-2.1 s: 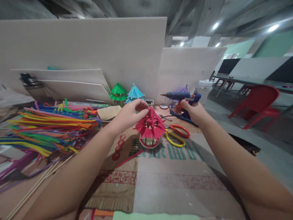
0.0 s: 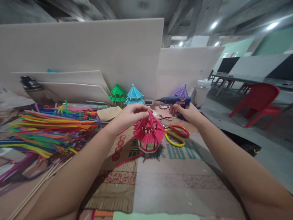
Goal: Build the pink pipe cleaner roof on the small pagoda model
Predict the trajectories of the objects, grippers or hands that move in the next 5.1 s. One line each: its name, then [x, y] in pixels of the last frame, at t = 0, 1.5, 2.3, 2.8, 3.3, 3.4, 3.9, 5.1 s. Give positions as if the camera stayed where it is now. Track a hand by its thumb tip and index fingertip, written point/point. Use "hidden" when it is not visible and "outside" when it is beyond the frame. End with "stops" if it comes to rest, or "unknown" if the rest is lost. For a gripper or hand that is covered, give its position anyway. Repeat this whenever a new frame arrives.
blue hot glue gun: [177, 102] [176, 102] [175, 103] [176, 103] [175, 104] [174, 104] [174, 106] [172, 107]
left hand: [150, 114]/[151, 114] [151, 111]/[150, 111] [149, 111]/[148, 112] [135, 94]/[138, 99] [134, 99]/[135, 99] [136, 99]/[135, 100] [132, 94]/[132, 102] [139, 102]/[139, 103]
right hand: [172, 104]/[171, 111] [171, 105]/[171, 112] [170, 106]/[170, 114] [171, 106]/[170, 112] [169, 107]/[170, 113] [169, 107]/[170, 113] [168, 109]/[170, 114] [168, 110]/[168, 114]

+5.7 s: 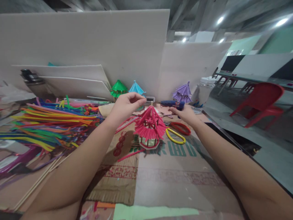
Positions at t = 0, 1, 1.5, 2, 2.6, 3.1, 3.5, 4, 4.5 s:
pink pagoda model: [150, 127] [149, 126] [143, 124] [141, 122] [142, 123] [144, 125] stops
blue hot glue gun: [174, 105] [163, 107] stops
short pink pipe cleaner piece: [130, 156] [130, 156] [130, 156] [128, 156] [146, 127] [151, 116] [151, 115] [152, 115] [159, 104]
left hand: [147, 99]/[143, 103] [149, 98]/[152, 98] [146, 97]/[144, 100] [142, 98]/[142, 99] [145, 98]/[143, 101] [149, 101]/[146, 105] [149, 103]/[147, 105] [148, 103]/[147, 105] [148, 106]/[146, 105]
right hand: [169, 108]/[170, 110] [162, 110]/[163, 108] [177, 100]/[178, 101] [138, 155]/[132, 150] [147, 130]/[150, 134] [154, 119]/[158, 126] [153, 119]/[157, 126] [154, 119]/[157, 127] [160, 112]/[164, 118]

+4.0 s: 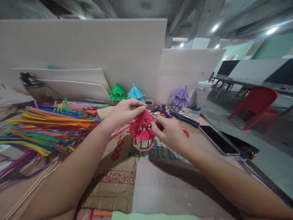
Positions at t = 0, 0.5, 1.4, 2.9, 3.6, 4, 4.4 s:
blue hot glue gun: [161, 110] [161, 110] hidden [174, 108] [171, 111] stops
short pink pipe cleaner piece: [150, 119] [158, 108] [154, 142] stops
left hand: [146, 107]/[146, 108] [147, 110]/[145, 109] [144, 107]/[145, 108] [142, 111]/[144, 105] [143, 113]/[144, 111] stops
right hand: [152, 123]/[156, 130] [158, 115]/[162, 122] unknown

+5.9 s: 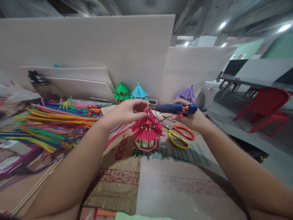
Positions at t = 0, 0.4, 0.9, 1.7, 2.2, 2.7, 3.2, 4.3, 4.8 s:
blue hot glue gun: [178, 109] [177, 110] [178, 114] [177, 116] [174, 118] [175, 118] [174, 118] [184, 111] [170, 107]
left hand: [148, 114]/[150, 107] [149, 114]/[150, 108] [149, 114]/[150, 107] [148, 103]/[148, 104] stops
right hand: [168, 119]/[169, 109] [167, 121]/[169, 109] [170, 124]/[168, 114] [170, 126]/[167, 115] [170, 129]/[167, 118] [170, 129]/[167, 118] [171, 129]/[169, 119] [180, 121]/[176, 118] [167, 111]/[168, 109]

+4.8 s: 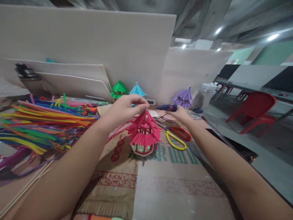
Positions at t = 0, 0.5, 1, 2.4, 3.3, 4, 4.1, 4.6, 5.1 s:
pink pagoda model: [144, 133] [144, 128] [141, 128] [145, 130] stops
blue hot glue gun: [168, 108] [162, 110] stops
short pink pipe cleaner piece: [157, 145] [157, 145] [158, 144] [154, 116] [152, 118] [148, 120] [148, 120] [149, 120] hidden
left hand: [149, 105]/[147, 108] [146, 102]/[145, 104] [145, 102]/[143, 104] [151, 105]/[149, 108] [148, 102]/[146, 105] [149, 102]/[147, 106] [149, 103]/[147, 106] [149, 103]/[147, 105] [152, 112]/[148, 114]
right hand: [165, 112]/[167, 109] [161, 112]/[162, 110] [161, 142]/[157, 142] [151, 118]/[153, 123] [153, 117]/[160, 126] [150, 129]/[151, 134] [150, 129]/[152, 134] [151, 127]/[153, 133] [156, 124]/[157, 129]

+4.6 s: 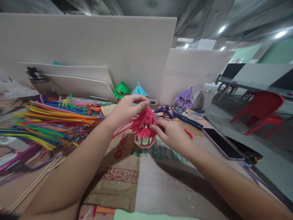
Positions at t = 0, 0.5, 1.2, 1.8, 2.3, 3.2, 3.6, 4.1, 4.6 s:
scissors with yellow and orange handles: [182, 134] [182, 134] [176, 135] [187, 124] [191, 120] [181, 134] stops
left hand: [150, 103]/[149, 105] [153, 111]/[150, 113] [148, 111]/[149, 109] [130, 140]/[134, 131] [141, 135]/[145, 131] [155, 97]/[158, 99] [154, 101]/[157, 101] [155, 99]/[154, 102] [153, 101]/[152, 103]
right hand: [152, 126]/[154, 131] [157, 122]/[158, 128] [174, 131]/[172, 125] [179, 123]/[180, 118] [183, 126]/[178, 118] [178, 134]/[174, 126] [170, 120]/[171, 124] [156, 122]/[158, 127] [157, 122]/[158, 128]

